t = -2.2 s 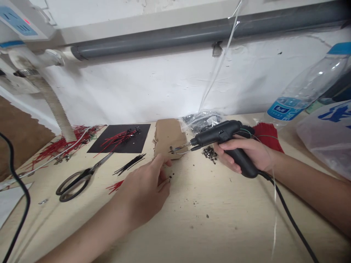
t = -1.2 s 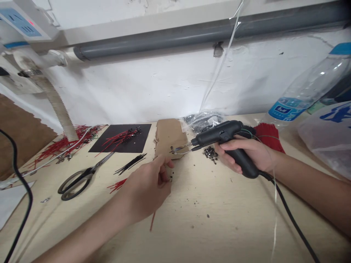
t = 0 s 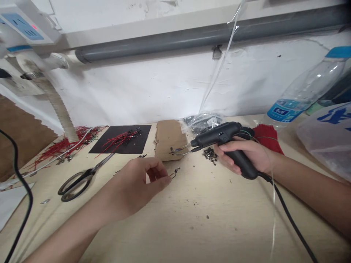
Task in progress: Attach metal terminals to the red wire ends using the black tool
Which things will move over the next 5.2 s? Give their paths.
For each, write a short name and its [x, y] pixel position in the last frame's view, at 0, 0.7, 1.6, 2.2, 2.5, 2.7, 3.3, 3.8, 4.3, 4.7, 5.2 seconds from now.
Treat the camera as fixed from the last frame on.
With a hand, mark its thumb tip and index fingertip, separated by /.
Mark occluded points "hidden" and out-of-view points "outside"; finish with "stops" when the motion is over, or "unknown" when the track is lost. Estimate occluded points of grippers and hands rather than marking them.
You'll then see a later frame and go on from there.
black soldering gun: [225, 137] [226, 137] [226, 138] [225, 137] [225, 136] [227, 135] [232, 129] stops
small component with red and black leads: [172, 175] [170, 174] [129, 137] [123, 136] [128, 135] hidden hidden hidden hidden hidden hidden
left hand: [170, 177]/[165, 183] [177, 172]/[170, 180] [136, 136]/[131, 141] [121, 135]/[120, 135] [127, 135]/[125, 137] [140, 150]/[137, 148] [167, 167]/[165, 172] [217, 166]/[213, 152] [206, 159]/[209, 161] [204, 160]/[210, 160] [202, 161]/[213, 157]
right hand: [219, 147]/[226, 157] [218, 147]/[225, 156] [219, 146]/[225, 156] [219, 147]/[224, 156] [221, 145]/[224, 154] [222, 143]/[224, 152] [227, 137]/[228, 144] [229, 136]/[228, 141] [226, 137]/[226, 142] stops

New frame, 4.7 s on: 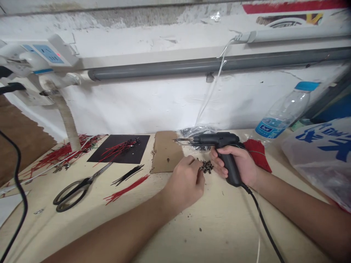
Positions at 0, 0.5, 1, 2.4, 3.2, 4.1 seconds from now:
small metal terminal component: hidden hidden [207, 168] [171, 161] [171, 157] [167, 147]
left hand: [199, 172]/[204, 172] [197, 172]/[208, 169] [200, 171]/[210, 171] [169, 161]/[176, 160] [169, 159]/[172, 156] [162, 151]/[169, 145]

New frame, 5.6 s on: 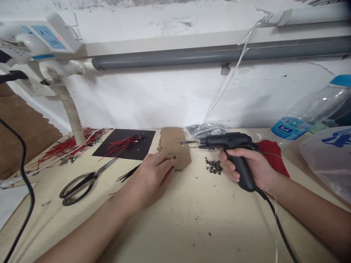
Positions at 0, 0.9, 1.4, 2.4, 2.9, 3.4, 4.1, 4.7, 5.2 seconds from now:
left hand: [172, 169]/[179, 164] [173, 172]/[179, 162] [173, 172]/[177, 163] [173, 170]/[178, 169] [172, 170]/[179, 169] [172, 171]/[179, 168] [136, 183]/[135, 186] [132, 181]/[123, 186] [128, 179]/[121, 188]

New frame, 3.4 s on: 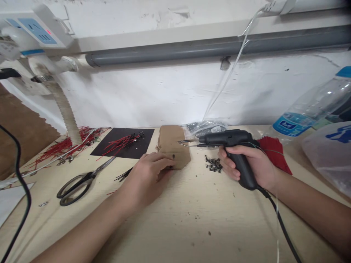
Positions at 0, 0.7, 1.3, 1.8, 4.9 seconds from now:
left hand: [171, 169]/[178, 166] [135, 182]/[133, 185] [130, 180]/[121, 185] [126, 178]/[119, 187] unknown

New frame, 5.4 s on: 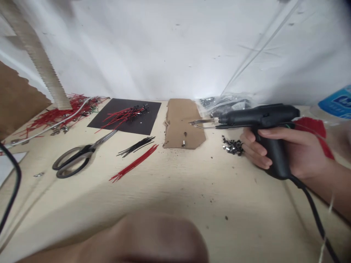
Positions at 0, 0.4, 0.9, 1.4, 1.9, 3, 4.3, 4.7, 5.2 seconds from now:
single red wire: hidden hidden hidden hidden [125, 163] [152, 106] [161, 121] stops
right hand: [258, 131]/[253, 140] [259, 131]/[253, 140] [259, 131]/[254, 142] [259, 130]/[255, 141] [261, 132]/[255, 142] [262, 139]/[261, 150] stops

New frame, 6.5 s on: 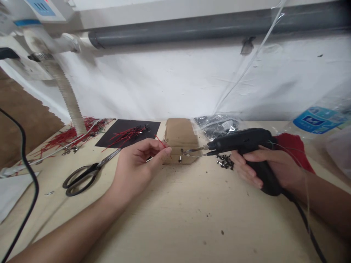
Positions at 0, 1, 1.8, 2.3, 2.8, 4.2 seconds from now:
black soldering gun: [250, 145] [245, 143] [223, 133] [221, 130] [224, 129] [234, 126]
single red wire: [161, 142] [163, 146] [152, 136] [134, 126] [150, 135] [153, 138]
left hand: [172, 150]/[167, 155] [173, 151]/[171, 152] [162, 140]/[158, 145] [145, 127]/[141, 133] [155, 134]/[152, 139] [161, 138]/[160, 144]
right hand: [242, 156]/[243, 165] [239, 153]/[240, 161] [216, 143]/[219, 151] [214, 140]/[217, 147] [218, 139]/[220, 147] [227, 136]/[232, 145]

